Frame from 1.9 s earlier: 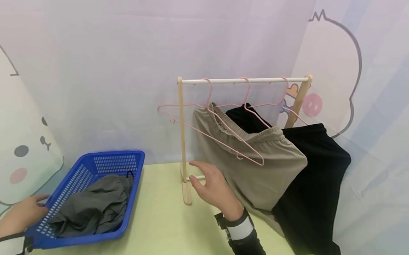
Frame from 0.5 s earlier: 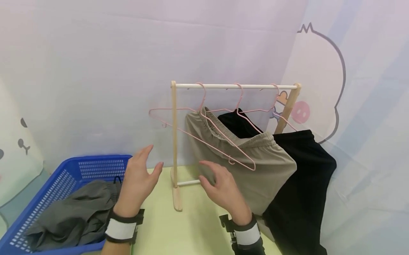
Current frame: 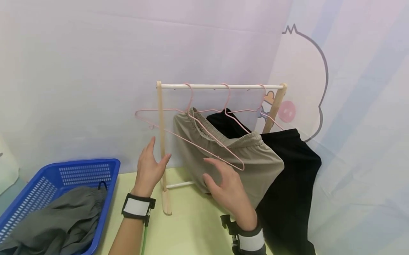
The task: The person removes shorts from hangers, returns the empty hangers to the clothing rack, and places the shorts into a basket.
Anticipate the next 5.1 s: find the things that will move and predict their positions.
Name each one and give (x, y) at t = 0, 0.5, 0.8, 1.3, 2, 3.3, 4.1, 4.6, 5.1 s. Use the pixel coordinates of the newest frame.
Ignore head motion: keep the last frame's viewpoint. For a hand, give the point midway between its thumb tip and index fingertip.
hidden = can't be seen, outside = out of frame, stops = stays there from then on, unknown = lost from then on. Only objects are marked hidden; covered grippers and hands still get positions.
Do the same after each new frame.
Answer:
khaki shorts: (236, 166) (236, 166) (236, 166) (226, 171) (223, 175) (236, 186) (240, 206) (249, 220) (254, 229)
pink wire hanger: (228, 124) (228, 124) (228, 124) (227, 124) (228, 125) (242, 138) (250, 170) (255, 186) (258, 200)
right hand: (207, 167) (238, 156) (262, 134) (252, 137) (256, 145) (276, 158) (284, 190) (290, 206) (297, 216)

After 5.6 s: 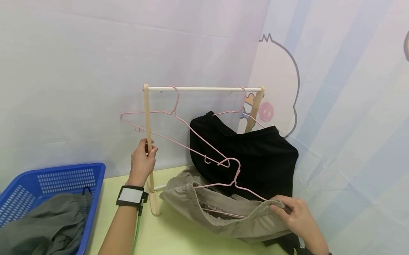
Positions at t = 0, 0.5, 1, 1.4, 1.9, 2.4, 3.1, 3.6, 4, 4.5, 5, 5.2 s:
khaki shorts: (227, 220) (218, 221) (207, 222) (194, 222) (171, 226) (155, 226) (150, 224) (152, 224) (144, 228) (138, 229) stops
pink wire hanger: (231, 198) (226, 200) (216, 199) (203, 195) (180, 192) (161, 189) (150, 187) (151, 186) (141, 193) (132, 196) stops
left hand: (158, 144) (155, 144) (158, 162) (156, 184) (128, 198) (108, 194) (98, 189) (108, 185) (123, 182) (127, 180) (125, 179) (123, 178)
right hand: (271, 206) (266, 206) (257, 200) (245, 191) (221, 183) (203, 181) (193, 175) (196, 177) (190, 181) (183, 184) (181, 183) (185, 181)

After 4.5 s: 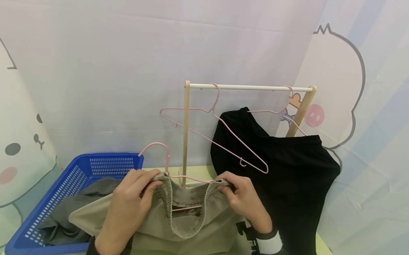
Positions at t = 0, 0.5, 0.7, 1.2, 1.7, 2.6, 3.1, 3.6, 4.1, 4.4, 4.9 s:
pink wire hanger: (169, 193) (168, 192) (167, 191) (161, 188) (160, 188) (155, 185) (151, 183) (151, 184) (153, 185) (153, 186) (158, 188)
left hand: (165, 177) (163, 175) (161, 175) (153, 172) (151, 172) (146, 171) (143, 169) (144, 170) (146, 171) (147, 172) (152, 175)
right hand: (218, 187) (216, 186) (220, 184) (230, 179) (236, 182) (242, 186) (240, 191) (232, 200) (230, 203) (244, 187) (240, 169)

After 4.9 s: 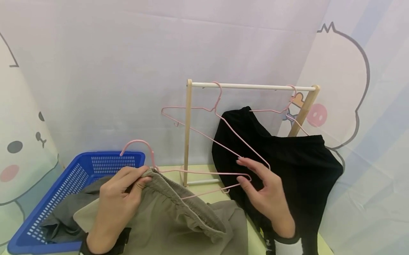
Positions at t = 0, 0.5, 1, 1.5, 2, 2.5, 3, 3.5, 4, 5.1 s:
khaki shorts: (171, 224) (172, 225) (172, 225) (174, 226) (175, 225) (174, 223) (173, 223) (175, 223) (181, 225) (198, 226)
pink wire hanger: (159, 187) (166, 191) (169, 191) (179, 189) (203, 181) (229, 176) (248, 175) (266, 171) (270, 166) (280, 161)
left hand: (153, 174) (160, 176) (163, 178) (163, 177) (162, 176) (160, 176) (160, 176) (154, 175) (174, 182) (194, 183)
right hand: (242, 169) (226, 182) (231, 184) (240, 181) (261, 177) (284, 175) (304, 179) (322, 183) (327, 182) (338, 185)

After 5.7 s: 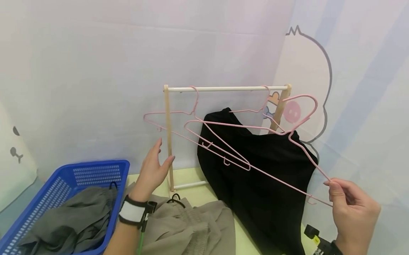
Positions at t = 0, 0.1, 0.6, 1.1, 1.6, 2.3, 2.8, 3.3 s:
pink wire hanger: (275, 156) (277, 155) (298, 145) (273, 135) (244, 123) (229, 131) stops
right hand: (330, 180) (333, 180) (352, 182) (323, 163) (288, 140) (268, 143) (269, 146) (270, 147)

